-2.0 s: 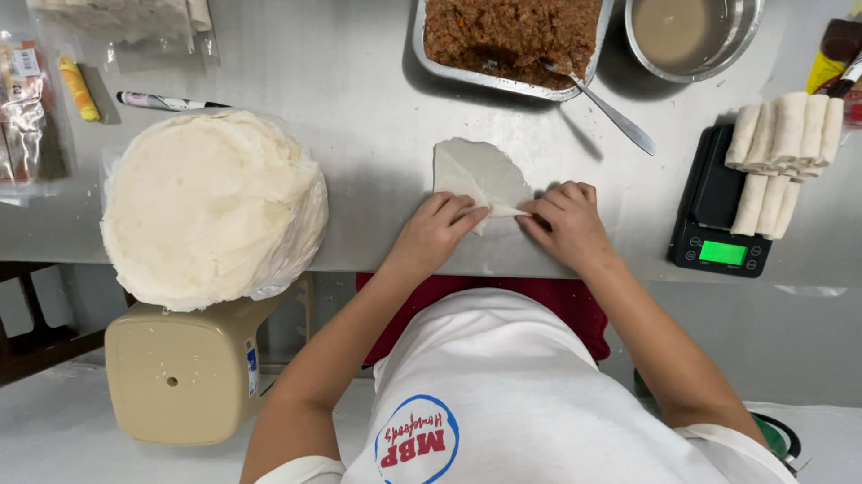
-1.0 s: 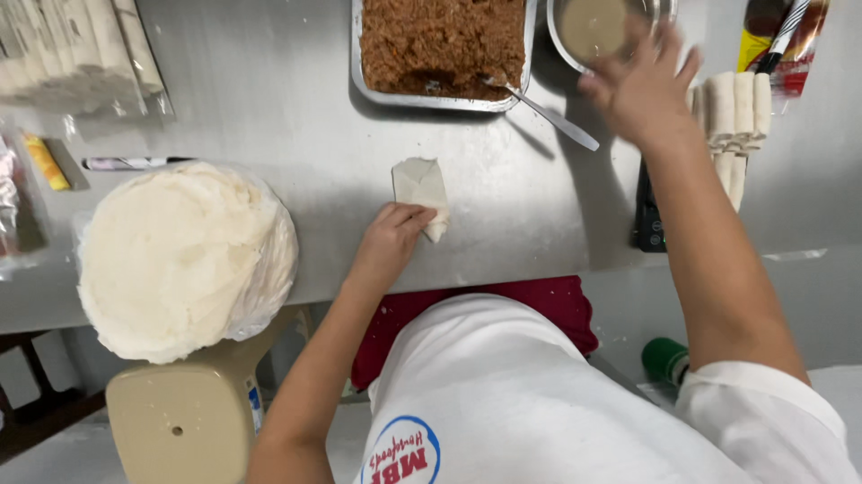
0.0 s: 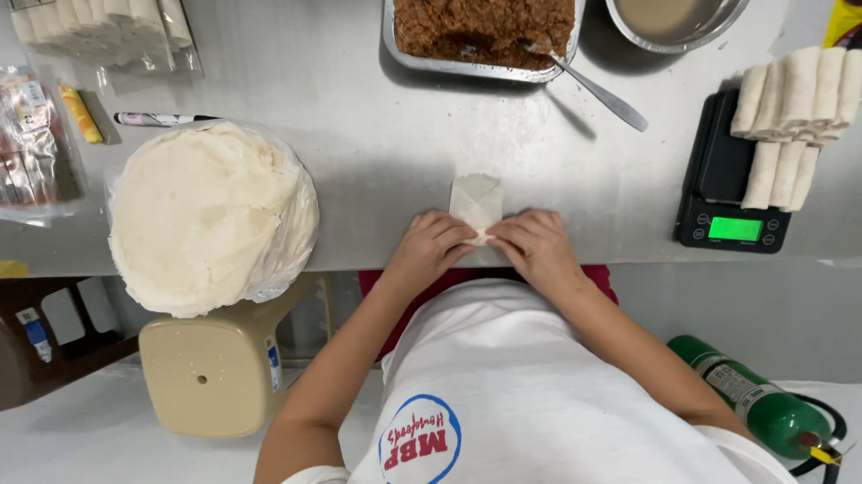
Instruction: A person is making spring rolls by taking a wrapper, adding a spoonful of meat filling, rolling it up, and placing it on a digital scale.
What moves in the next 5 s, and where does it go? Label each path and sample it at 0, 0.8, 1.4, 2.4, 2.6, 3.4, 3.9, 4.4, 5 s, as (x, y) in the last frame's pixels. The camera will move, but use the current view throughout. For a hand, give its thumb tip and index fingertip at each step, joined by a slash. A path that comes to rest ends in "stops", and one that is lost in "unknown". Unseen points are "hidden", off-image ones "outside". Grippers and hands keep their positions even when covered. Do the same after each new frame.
spring roll in thin white wrapper: (477, 212) (475, 206) (478, 188) (748, 168) stops
torn spring roll wrapper: hidden hidden hidden hidden hidden hidden (200, 229) (477, 167) (520, 204)
left hand: (475, 249)/(475, 236) (468, 225)/(471, 210) (466, 200)/(472, 180) (523, 227)/(528, 223) (517, 241)/(526, 237) (454, 286)/(463, 273) (210, 191)/(200, 207) (506, 251)/(506, 249) (495, 172)/(489, 166)
right hand: (491, 240)/(489, 233) (483, 224)/(479, 210) (498, 204)/(484, 180) (725, 182)/(755, 154) (723, 176)/(805, 157) (769, 161)/(764, 160) (664, 214)/(666, 197) (570, 200)/(560, 189) (550, 168)/(558, 163)

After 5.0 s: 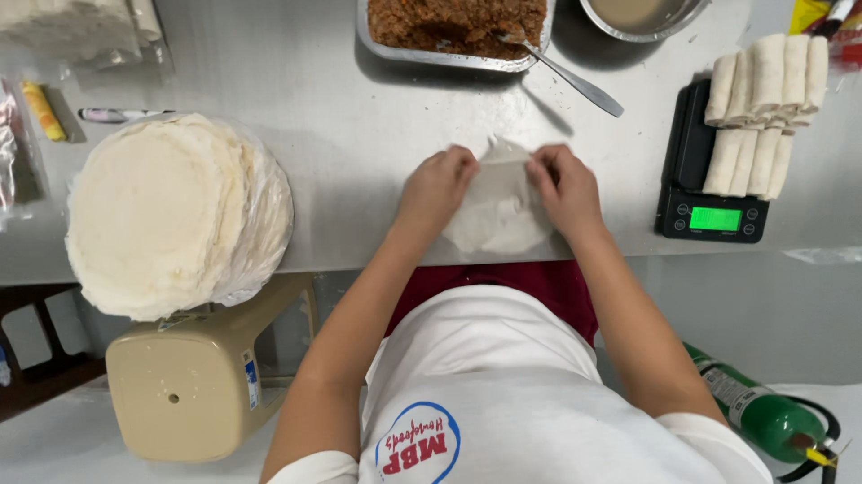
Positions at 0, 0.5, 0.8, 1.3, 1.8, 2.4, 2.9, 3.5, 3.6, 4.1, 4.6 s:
torn spring roll wrapper: (500, 202) (465, 176) (465, 184) (487, 195) (484, 194) (474, 203) (456, 203) (436, 183) (438, 183) (424, 186) (414, 187)
left hand: (475, 170)/(468, 163) (426, 140)/(424, 135) (472, 249)/(465, 209) (448, 172)/(457, 183) (454, 166)/(458, 172) (443, 180)/(445, 184) (419, 159)/(414, 154) (385, 209)/(384, 207) (384, 210)/(385, 203) (193, 226)/(189, 226) (199, 218)/(193, 217)
right hand: (529, 165)/(537, 160) (482, 273)/(463, 232) (523, 242)/(517, 211) (531, 177)/(527, 173) (498, 183)/(504, 176) (494, 198)/(491, 191) (486, 167)/(492, 131) (478, 247)/(465, 236) (485, 252)/(475, 238) (450, 173)/(462, 158) (423, 170)/(410, 140)

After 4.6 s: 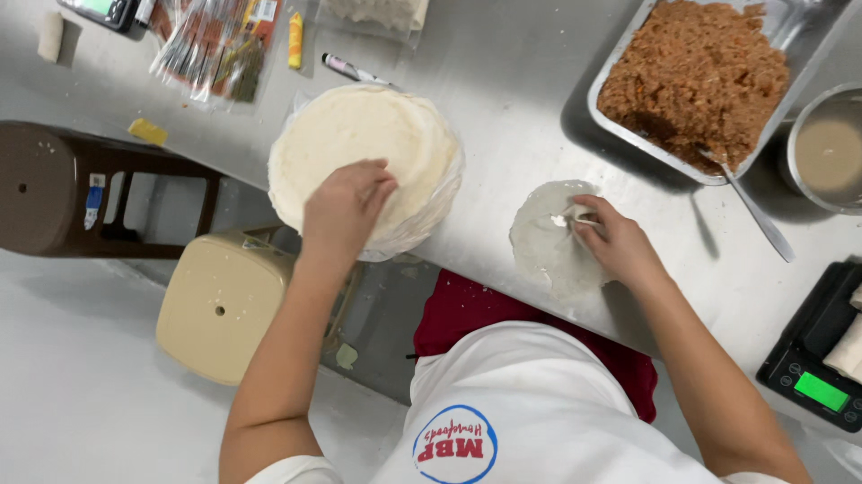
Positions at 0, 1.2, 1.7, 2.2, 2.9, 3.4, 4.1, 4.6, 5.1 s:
torn spring roll wrapper: (558, 238) (556, 231) (601, 251) (573, 247) (591, 236) (581, 225) (580, 237) (588, 229) (591, 217)
metal fork: (748, 202) (748, 202) (748, 202) (748, 202) (738, 185) (731, 170) (606, 283) (619, 267) (748, 210)
left hand: (397, 185)/(390, 182) (377, 269)/(379, 258) (558, 211)/(551, 206) (540, 310)/(541, 296) (595, 252)/(616, 212) (608, 286)/(629, 244) (549, 286)/(554, 280) (555, 282)/(552, 278) (570, 244)/(568, 238)
right hand: (575, 228)/(574, 199) (577, 237)/(584, 190) (652, 295)/(679, 242) (649, 260)/(642, 250) (748, 213)/(752, 176) (777, 201)/(742, 186) (637, 308)/(617, 291) (650, 290)/(631, 277) (594, 259)/(592, 240)

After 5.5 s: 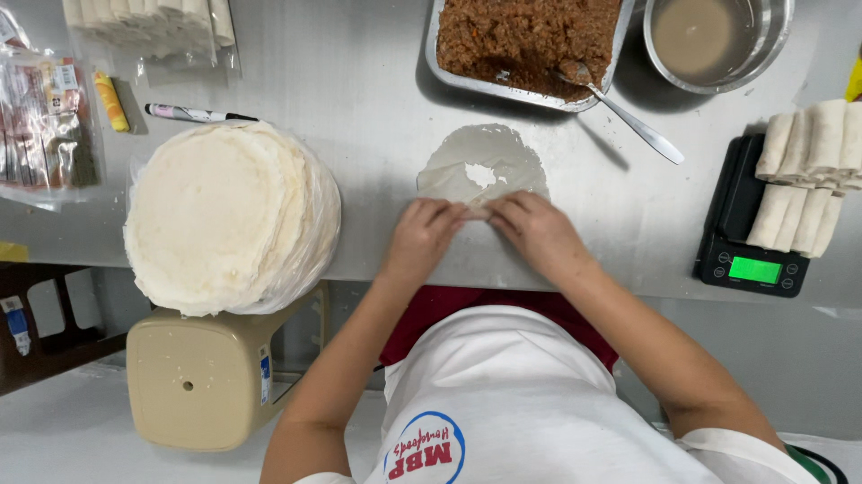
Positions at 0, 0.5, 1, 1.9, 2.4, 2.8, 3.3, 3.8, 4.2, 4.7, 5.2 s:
torn spring roll wrapper: (481, 177) (485, 170) (503, 166) (495, 167) (508, 234) (504, 229) (503, 223) (505, 216) (512, 206) (506, 200) (585, 253)
left hand: (464, 220)/(462, 208) (435, 205)/(438, 194) (475, 207)/(483, 204) (489, 214)/(499, 197) (500, 272)/(511, 263) (502, 268)/(507, 252) (495, 248)/(493, 236) (500, 235)/(502, 222) (490, 207)/(490, 199) (497, 215)/(503, 192) (554, 257)/(540, 246)
right hand: (493, 219)/(489, 207) (459, 210)/(448, 185) (476, 215)/(474, 159) (674, 88)/(695, 53) (520, 272)/(499, 209) (509, 274)/(511, 219) (502, 261)/(502, 244) (507, 233)/(506, 217) (526, 206)/(525, 198) (510, 213)/(508, 192) (583, 265)/(585, 245)

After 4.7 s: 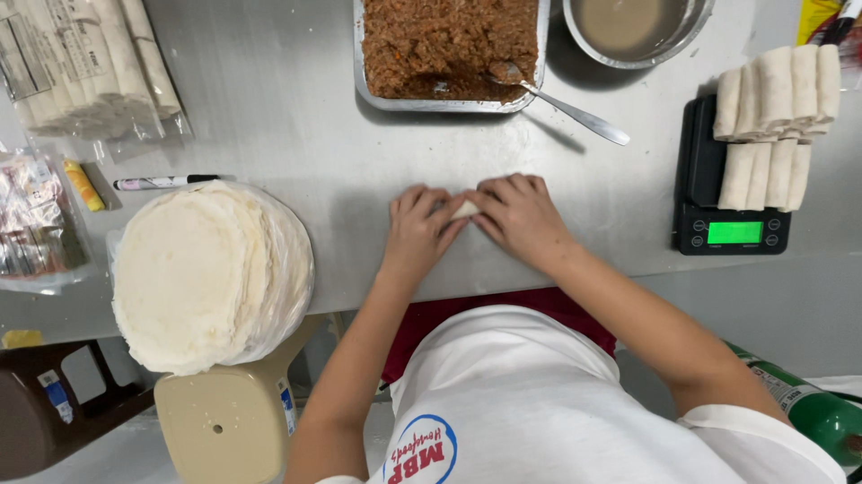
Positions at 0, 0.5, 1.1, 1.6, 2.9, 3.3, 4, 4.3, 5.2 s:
torn spring roll wrapper: (466, 207) (553, 246) (720, 170) stops
small batch of round wrappers: hidden hidden hidden (197, 243) (217, 238) (232, 223) outside outside (459, 213)
left hand: (464, 221)/(465, 197) (527, 253)/(513, 243) (471, 306)/(475, 292) (231, 290)/(213, 288) (178, 323)/(186, 315) (187, 281)/(169, 274) outside outside (509, 307)/(491, 271)
right hand: (475, 218)/(469, 197) (556, 256)/(554, 236) (770, 179)/(786, 160) (517, 311)/(502, 284) (253, 300)/(237, 300) (267, 356)/(204, 340) (276, 363)/(188, 342) (244, 303)/(217, 242) (543, 243)/(520, 223)

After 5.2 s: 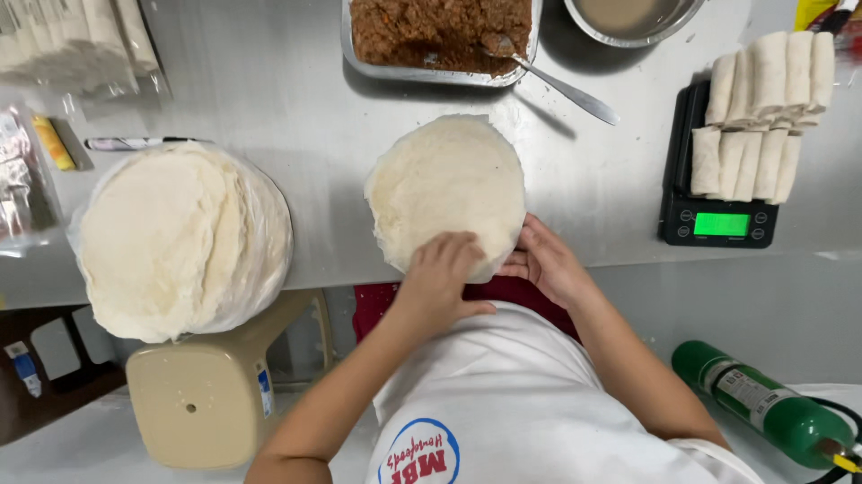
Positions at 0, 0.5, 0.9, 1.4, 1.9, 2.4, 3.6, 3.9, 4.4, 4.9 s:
metal fork: (555, 83) (555, 83) (555, 83) (555, 83) (555, 83) (579, 47) (486, 221) (580, 44) (485, 216) (554, 62)
small batch of round wrappers: (446, 196) (472, 214) (485, 216) (583, 240) (178, 239) stops
thin round spring roll wrapper: hidden hidden hidden (369, 216) (460, 262) (444, 183) (426, 194) (423, 192) (421, 198) (414, 187)
left hand: (488, 289)/(472, 252) (452, 224)/(458, 227) (421, 195)/(419, 195) (321, 232)/(325, 229) (463, 270)/(486, 264) (379, 139)/(379, 132) (431, 262)/(423, 261) (430, 258)/(420, 262) (428, 269)/(421, 273) (407, 192)/(402, 180)
right hand: (526, 227)/(505, 207) (521, 236)/(539, 187) (533, 188)/(537, 180) (591, 212)/(581, 185) (384, 130)/(346, 126) (617, 75)/(595, 47) (534, 229)/(502, 216) (644, 70)/(596, 52) (524, 218)/(498, 207) (445, 174)/(441, 163)

